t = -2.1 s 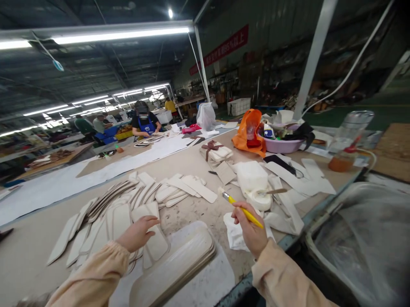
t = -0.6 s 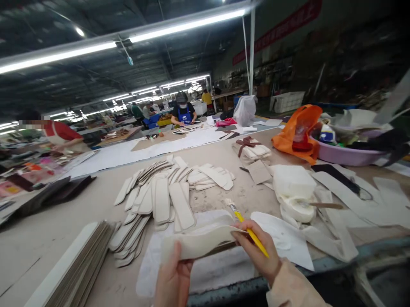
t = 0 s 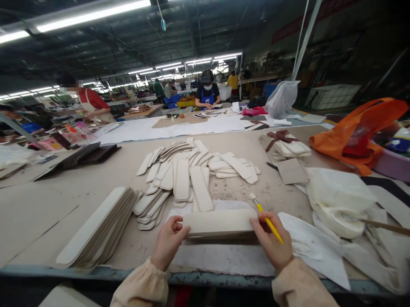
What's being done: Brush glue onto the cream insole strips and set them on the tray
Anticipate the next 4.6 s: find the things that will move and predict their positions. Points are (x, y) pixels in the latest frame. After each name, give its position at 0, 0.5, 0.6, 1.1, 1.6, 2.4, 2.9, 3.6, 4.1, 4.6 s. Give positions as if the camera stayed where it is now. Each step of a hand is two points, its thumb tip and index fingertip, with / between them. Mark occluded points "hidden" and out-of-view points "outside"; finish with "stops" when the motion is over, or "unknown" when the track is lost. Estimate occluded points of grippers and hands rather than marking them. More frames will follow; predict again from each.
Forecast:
yellow-handled glue brush: (266, 217) (263, 217) (262, 215) (261, 216) (228, 227) (261, 216) (269, 211) (299, 218) (304, 221) (302, 220)
cream insole strip: (219, 222) (221, 222) (220, 221) (219, 222) (218, 224) (224, 221) (223, 222) (301, 268) (309, 276) (292, 274)
left hand: (190, 225)/(185, 222) (192, 225)/(184, 234) (193, 225)/(184, 234) (193, 227)/(184, 234) (194, 226)/(187, 215) unknown
right hand: (253, 220)/(259, 219) (252, 217)/(255, 215) (252, 217)/(255, 215) (252, 218)/(254, 214) (224, 239)/(225, 234) (255, 221)/(256, 218) (256, 217)/(264, 216) (281, 223)/(295, 221) (287, 222)/(297, 223) (289, 219)/(298, 222)

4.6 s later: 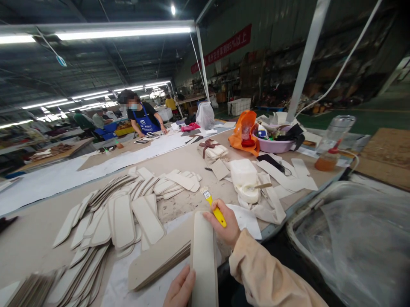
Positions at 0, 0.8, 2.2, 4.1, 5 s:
yellow-handled glue brush: (215, 209) (217, 206) (220, 204) (213, 215) (203, 211)
cream insole strip: (204, 258) (206, 266) (207, 263) hidden (149, 222)
left hand: (197, 275)/(203, 264) (204, 304)/(212, 290) (205, 305)/(209, 297) unknown
right hand: (207, 213)/(213, 211) (209, 211)/(217, 208) (211, 209)/(219, 207) (204, 222)/(216, 214) (197, 215)/(205, 215)

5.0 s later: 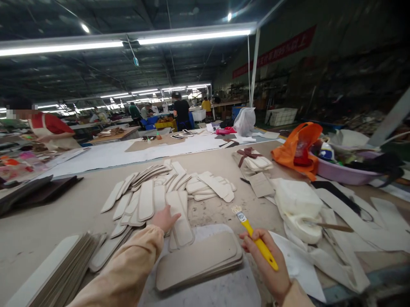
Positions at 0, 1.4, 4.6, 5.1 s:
yellow-handled glue brush: (254, 236) (262, 232) (324, 243) (197, 259)
cream insole strip: (180, 220) (179, 188) (163, 184) (163, 184)
left hand: (180, 214)/(171, 208) (192, 176)/(186, 173) unknown
right hand: (248, 240)/(254, 242) (255, 234)/(257, 237) (342, 243)/(334, 242) (198, 253)/(199, 257)

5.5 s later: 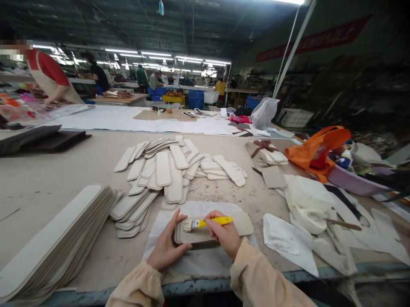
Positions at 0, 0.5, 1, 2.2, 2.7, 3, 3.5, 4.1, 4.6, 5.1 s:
yellow-handled glue brush: (208, 223) (246, 222) (271, 222) (227, 234) (268, 231) (277, 231) (277, 231) (288, 212) (319, 196) (332, 195)
left hand: (188, 242)/(178, 210) (187, 240)/(181, 210) (187, 240)/(180, 210) (187, 242)/(180, 211) (187, 240)/(182, 211) (187, 239)/(181, 210) (187, 238)/(181, 212) (182, 229)/(178, 209) (233, 176)/(225, 171) unknown
right hand: (207, 219)/(207, 223) (244, 218)/(244, 222) (267, 216)/(267, 221) (227, 231)/(226, 235) (265, 227)/(263, 231) (274, 227)/(273, 231) (274, 227)/(272, 231) (291, 210)/(286, 211) (327, 199)/(322, 198) (341, 198)/(335, 197)

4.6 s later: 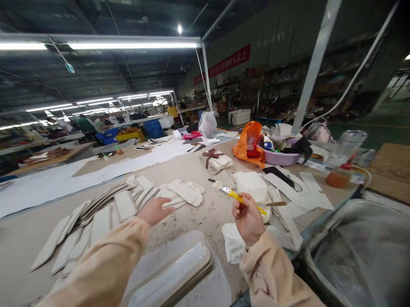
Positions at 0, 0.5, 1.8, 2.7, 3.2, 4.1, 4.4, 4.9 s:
yellow-handled glue brush: (238, 198) (248, 191) (215, 218) (198, 236) (197, 237) (195, 245) (206, 233) (208, 229)
cream insole strip: (185, 193) hidden (171, 263) (165, 281) (166, 281) (163, 283) (166, 278) (162, 279)
right hand: (243, 198)/(242, 198) (253, 191)/(250, 192) (204, 231)/(213, 222) (190, 246)/(196, 240) (192, 245)/(195, 241) (188, 261)/(190, 254) (203, 241)/(202, 236) (209, 237)/(204, 232)

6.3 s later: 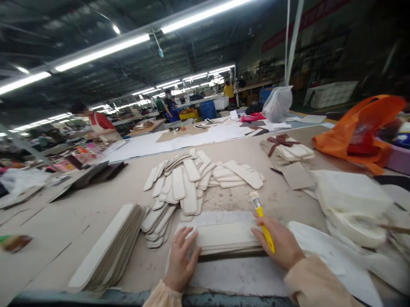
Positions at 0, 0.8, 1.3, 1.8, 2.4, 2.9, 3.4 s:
yellow-handled glue brush: (263, 223) (262, 223) (279, 217) (306, 224) (339, 227) (330, 224) (331, 223)
cream insole strip: (224, 235) (225, 236) (225, 224) (235, 221) (259, 236) (286, 274) (287, 272)
left hand: (196, 248)/(197, 235) (203, 235)/(200, 231) (207, 214)/(201, 209) (202, 209)/(199, 201) (229, 240)/(222, 221) unknown
right hand: (257, 231)/(258, 228) (260, 231)/(258, 229) (267, 223)/(273, 218) (290, 222)/(297, 223) (320, 224)/(328, 227) (303, 227)/(319, 223) (306, 223)/(321, 222)

